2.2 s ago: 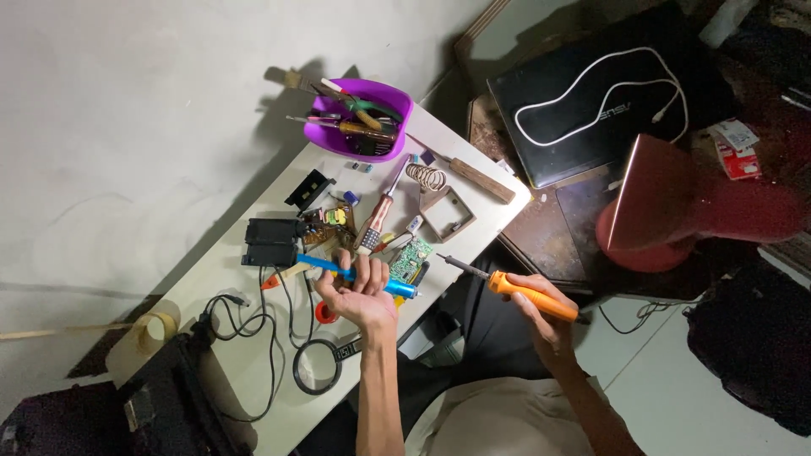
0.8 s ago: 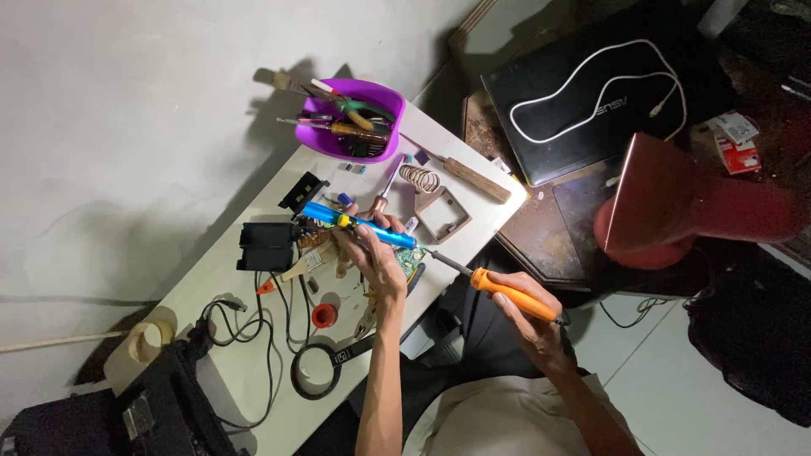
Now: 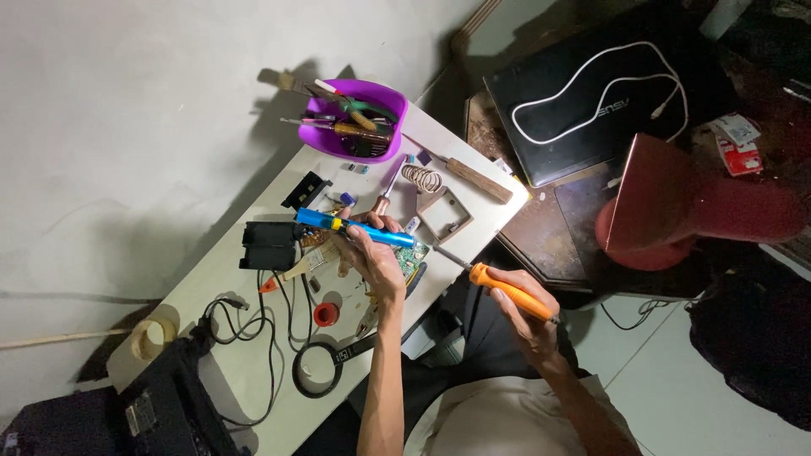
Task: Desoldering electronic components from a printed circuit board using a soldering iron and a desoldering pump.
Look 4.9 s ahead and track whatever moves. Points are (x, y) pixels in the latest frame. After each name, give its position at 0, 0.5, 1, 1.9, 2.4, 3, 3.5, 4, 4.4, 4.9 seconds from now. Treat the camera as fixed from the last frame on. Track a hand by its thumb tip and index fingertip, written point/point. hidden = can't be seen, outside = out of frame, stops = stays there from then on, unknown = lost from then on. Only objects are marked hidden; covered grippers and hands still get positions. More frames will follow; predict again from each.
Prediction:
orange soldering iron: (489, 279) (487, 280) (494, 278) (491, 280) (492, 280) (492, 279) (491, 279) (491, 279) (505, 281) (507, 287)
blue desoldering pump: (356, 229) (358, 228) (358, 228) (362, 227) (363, 226) (363, 226) (368, 226) (368, 226) (366, 241) (358, 284)
left hand: (352, 228)/(347, 210) (356, 224)/(351, 209) (356, 226)/(353, 210) (365, 226)/(358, 207) (365, 226)/(357, 206) (366, 227)/(361, 206) (373, 224)/(365, 205) (375, 222)/(368, 205) (345, 245)/(365, 233) (298, 281)/(358, 304)
right hand: (495, 289)/(490, 269) (494, 290)/(490, 271) (499, 288)/(494, 268) (498, 289)/(492, 272) (498, 287)/(492, 269) (499, 288)/(494, 269) (498, 286)/(493, 269) (499, 286)/(494, 268) (515, 288)/(509, 271) (519, 296)/(508, 281)

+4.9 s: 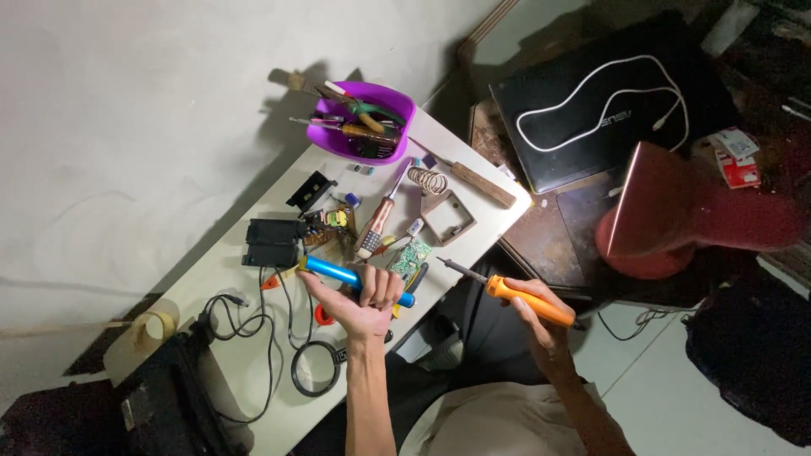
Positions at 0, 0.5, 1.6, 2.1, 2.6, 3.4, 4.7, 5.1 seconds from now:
blue desoldering pump: (360, 281) (369, 271) (373, 260) (367, 226) (390, 244) (374, 228) (368, 231) (364, 233)
left hand: (300, 276)/(359, 301) (323, 256)/(382, 238) (350, 246)/(367, 238) (360, 215)/(346, 196) (409, 254)/(387, 254) (379, 228)/(360, 199) (366, 228)/(350, 206) (365, 229)/(345, 210)
right hand: (518, 299)/(507, 284) (524, 295)/(514, 281) (518, 289)/(509, 275) (506, 286)/(499, 269) (518, 286)/(509, 267) (517, 294)/(507, 279) (512, 289)/(501, 272) (512, 288)/(502, 271)

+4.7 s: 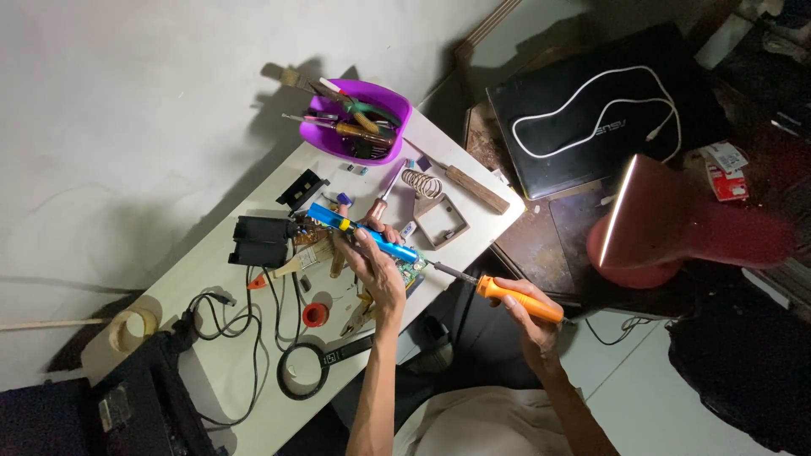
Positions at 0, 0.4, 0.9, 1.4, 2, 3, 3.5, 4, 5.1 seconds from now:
blue desoldering pump: (362, 234) (359, 236) (361, 235) (361, 235) (362, 235) (368, 242) (370, 244) (374, 247) (357, 288)
left hand: (361, 231)/(345, 208) (359, 231)/(339, 211) (363, 232)/(343, 209) (363, 231)/(343, 209) (364, 233)/(342, 210) (379, 240)/(351, 217) (385, 243)/(357, 219) (391, 247)/(373, 221) (307, 273)/(364, 292)
right hand: (506, 296)/(496, 279) (506, 295)/(497, 278) (507, 293)/(498, 275) (506, 295)/(498, 277) (506, 294)/(497, 276) (506, 290)/(498, 274) (507, 290)/(497, 273) (506, 290)/(496, 273) (525, 297)/(512, 281)

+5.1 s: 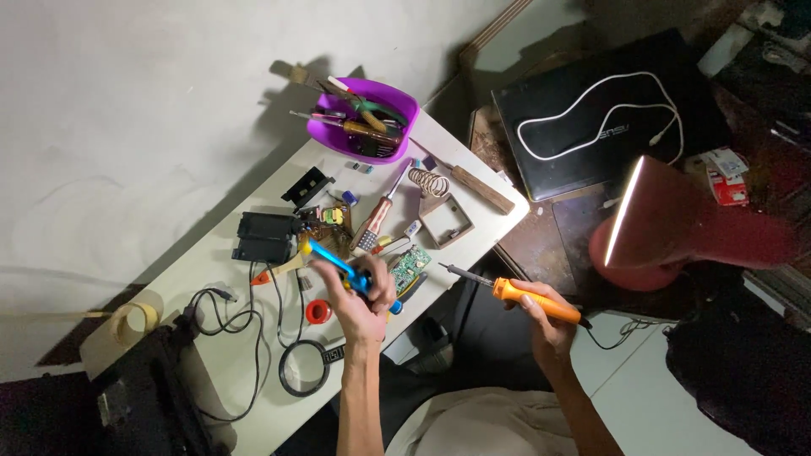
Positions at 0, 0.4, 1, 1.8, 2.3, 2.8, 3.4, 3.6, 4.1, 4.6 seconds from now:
orange soldering iron: (512, 291) (508, 290) (504, 287) (497, 282) stops
blue desoldering pump: (361, 282) (362, 282) (372, 275) (359, 242) (357, 244) (360, 246) (365, 250) (371, 251) stops
left hand: (312, 266)/(368, 287) (298, 270)/(360, 298) (338, 253)/(369, 289) (359, 227)/(341, 217) (364, 229)/(341, 216) (372, 234)/(348, 220) (385, 242)/(362, 225) (390, 243)/(367, 225) stops
right hand: (527, 295)/(515, 280) (525, 294)/(514, 279) (521, 292)/(509, 277) (509, 287)/(499, 271) (504, 284)/(494, 268) stops

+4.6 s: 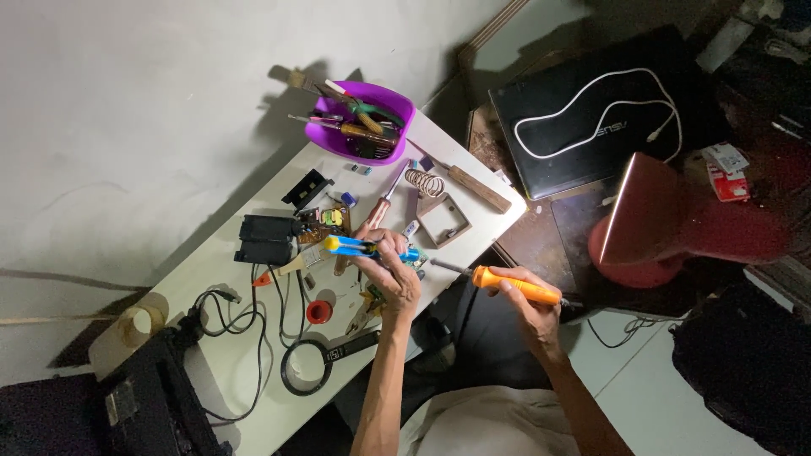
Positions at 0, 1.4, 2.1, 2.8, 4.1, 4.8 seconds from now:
orange soldering iron: (492, 279) (499, 280) (491, 277) (491, 279) (498, 281) (524, 286)
blue desoldering pump: (376, 251) (356, 262) (353, 244) (352, 243) (352, 240) (361, 245)
left hand: (392, 243)/(371, 227) (329, 255)/(340, 242) (355, 232)/(335, 223) (354, 232)/(333, 221) (346, 235)/(330, 218) (371, 249)/(359, 225)
right hand: (501, 283)/(491, 269) (512, 285)/(502, 268) (501, 283)/(493, 265) (502, 285)/(494, 268) (511, 283)/(500, 271) (538, 290)/(526, 277)

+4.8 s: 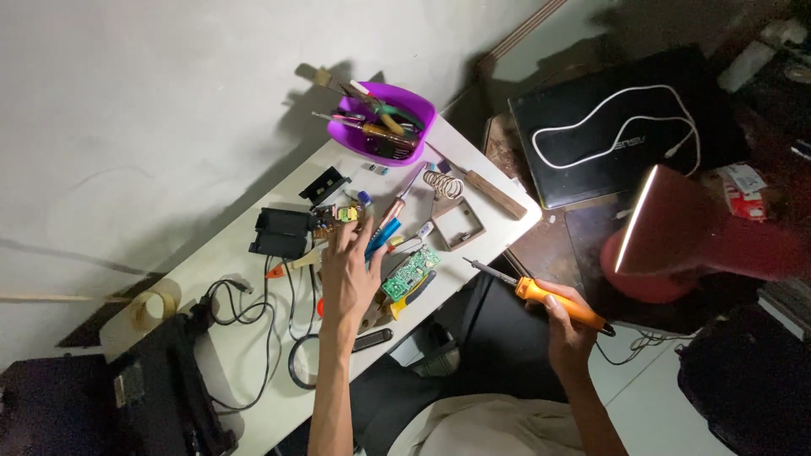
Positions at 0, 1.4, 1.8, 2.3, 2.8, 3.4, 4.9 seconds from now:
orange soldering iron: (536, 293) (547, 293) (547, 291) (545, 292) (545, 295) (533, 296) (520, 302)
blue desoldering pump: (378, 242) (373, 267) stops
green circuit board: (409, 274) (421, 276) (425, 268) (429, 259) (413, 266) (403, 267) (444, 280)
left hand: (385, 248)/(374, 223) (425, 288)/(419, 272) (438, 264)/(431, 255) (443, 269)/(435, 245) (406, 267)/(400, 243) (387, 267)/(384, 249) (431, 267)/(431, 249)
right hand: (550, 297)/(538, 284) (561, 297)/(548, 280) (563, 297)/(549, 279) (561, 299)/(548, 284) (562, 301)/(549, 286) (548, 302)/(535, 289) (524, 313)/(523, 295)

